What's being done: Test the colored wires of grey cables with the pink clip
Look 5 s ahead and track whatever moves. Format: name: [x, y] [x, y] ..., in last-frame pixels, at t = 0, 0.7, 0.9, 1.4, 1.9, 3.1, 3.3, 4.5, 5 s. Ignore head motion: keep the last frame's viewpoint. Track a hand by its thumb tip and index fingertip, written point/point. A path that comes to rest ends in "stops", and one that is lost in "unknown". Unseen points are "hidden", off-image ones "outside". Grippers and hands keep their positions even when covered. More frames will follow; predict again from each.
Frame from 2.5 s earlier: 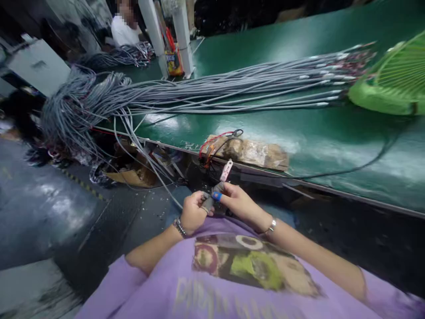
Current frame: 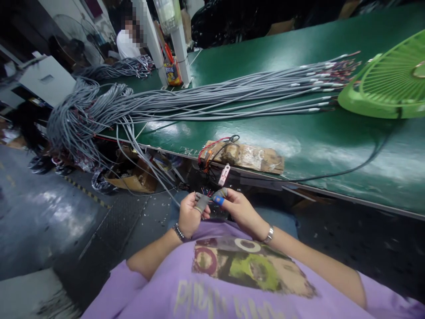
bunch of grey cables: [201, 202] [204, 196] [205, 194] [208, 194] [209, 197] [208, 200] [206, 201] [207, 200] [208, 195]
left hand: [210, 196]/[205, 202] [214, 192]/[210, 197] [218, 191]/[214, 196] [224, 192]/[218, 196] [223, 196]/[216, 199] [223, 193]/[215, 199] [218, 195]/[213, 201] [219, 193]/[212, 200] [220, 186]/[215, 194]
right hand: [212, 198]/[218, 201] [224, 173]/[219, 182] [230, 167]/[220, 183] [227, 166]/[220, 177] [233, 165]/[217, 176] [231, 166]/[219, 176] [226, 169]/[218, 175] [233, 169]/[219, 181] [228, 167]/[220, 178]

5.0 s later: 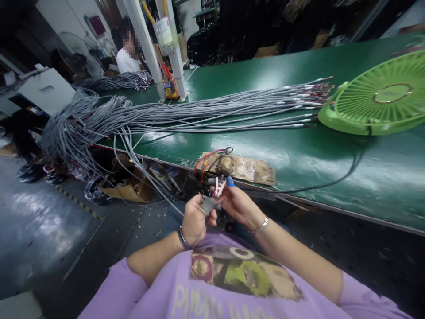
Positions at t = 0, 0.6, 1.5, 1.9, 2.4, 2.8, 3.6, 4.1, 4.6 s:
bunch of grey cables: [205, 206] [205, 206] [205, 216] [205, 213] [201, 213] [199, 211] [200, 212] [199, 210] [203, 219]
left hand: [216, 196]/[212, 204] [217, 198]/[213, 206] [219, 211]/[213, 217] [220, 209]/[215, 214] [212, 207]/[209, 213] [208, 203]/[206, 208] [211, 206]/[206, 213] [207, 203]/[204, 210] [220, 216]/[212, 219]
right hand: [223, 178]/[216, 188] [224, 177]/[214, 186] [213, 203]/[216, 209] [214, 204]/[218, 209] [210, 203]/[214, 207] [211, 203]/[215, 206] [209, 201]/[213, 206] [209, 204]/[211, 206] [206, 208]/[207, 202]

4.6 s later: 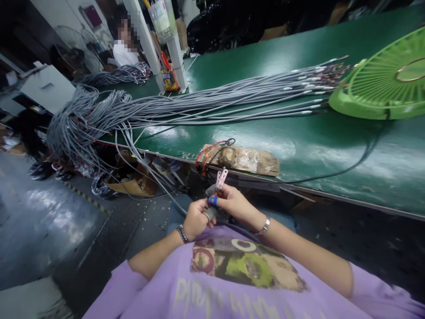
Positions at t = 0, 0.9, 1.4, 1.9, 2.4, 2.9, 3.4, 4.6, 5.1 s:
bunch of grey cables: [205, 211] [202, 205] [207, 198] [208, 199] [206, 201] [207, 199] [206, 201] [207, 208] [204, 205]
left hand: [223, 208]/[215, 211] [211, 198]/[207, 206] [218, 191]/[215, 196] [221, 193]/[217, 198] [217, 193]/[212, 200] [219, 192]/[215, 199] [216, 195]/[213, 202] [221, 204]/[215, 209] [215, 200]/[211, 206]
right hand: [208, 201]/[210, 195] [214, 193]/[215, 189] [222, 168]/[216, 180] [225, 168]/[212, 181] [221, 170]/[215, 179] [222, 168]/[216, 177] [229, 168]/[215, 183] [213, 198]/[217, 202] [215, 197]/[219, 201]

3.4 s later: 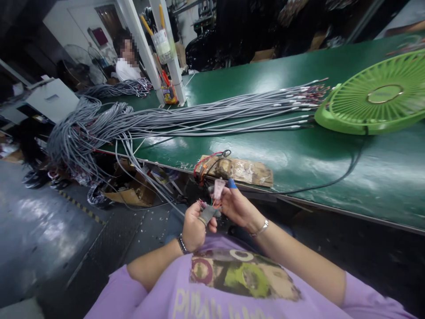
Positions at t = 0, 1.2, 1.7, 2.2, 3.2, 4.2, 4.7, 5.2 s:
left hand: [214, 205]/[211, 211] [219, 214]/[214, 219] [214, 210]/[210, 216] [216, 204]/[213, 210] [219, 209]/[216, 215] [220, 201]/[217, 207] [215, 207]/[214, 212] [213, 206]/[210, 213]
right hand: [227, 178]/[214, 192] [212, 208]/[215, 212] [214, 207]/[218, 211] unknown

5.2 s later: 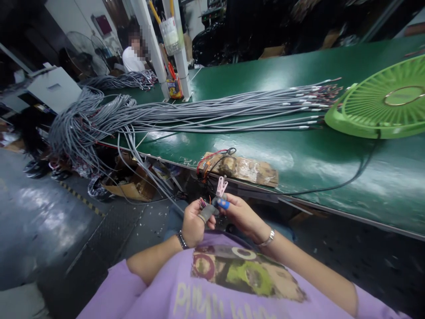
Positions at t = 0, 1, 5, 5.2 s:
right hand: [218, 204]/[219, 206] [225, 178]/[216, 185] unknown

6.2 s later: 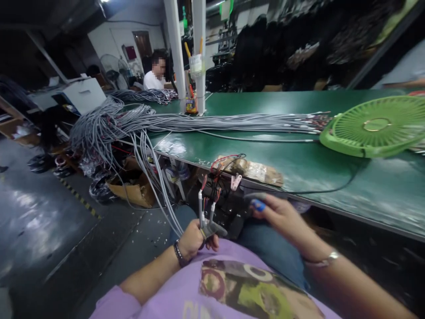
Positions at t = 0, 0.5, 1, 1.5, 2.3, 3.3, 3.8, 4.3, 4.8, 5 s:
bunch of grey cables: [205, 222] [199, 216] [210, 218] [205, 219] [203, 216] [204, 210] [203, 210] [204, 207] [208, 210] [203, 210]
left hand: [219, 223]/[219, 239] [208, 211]/[218, 218] [227, 213]/[226, 226] [221, 222]/[213, 225] [215, 213]/[210, 222] [220, 211]/[212, 220] [217, 209]/[212, 223] [218, 207]/[213, 220] [226, 217]/[215, 221] [219, 210]/[210, 225]
right hand: [250, 200]/[243, 198] [235, 220]/[233, 222] [220, 212]/[222, 219] [216, 217]/[221, 220] [218, 213]/[222, 218] [216, 203]/[216, 209] [218, 205]/[219, 210] [218, 200]/[220, 207] [212, 205]/[216, 211] [212, 204]/[216, 210]

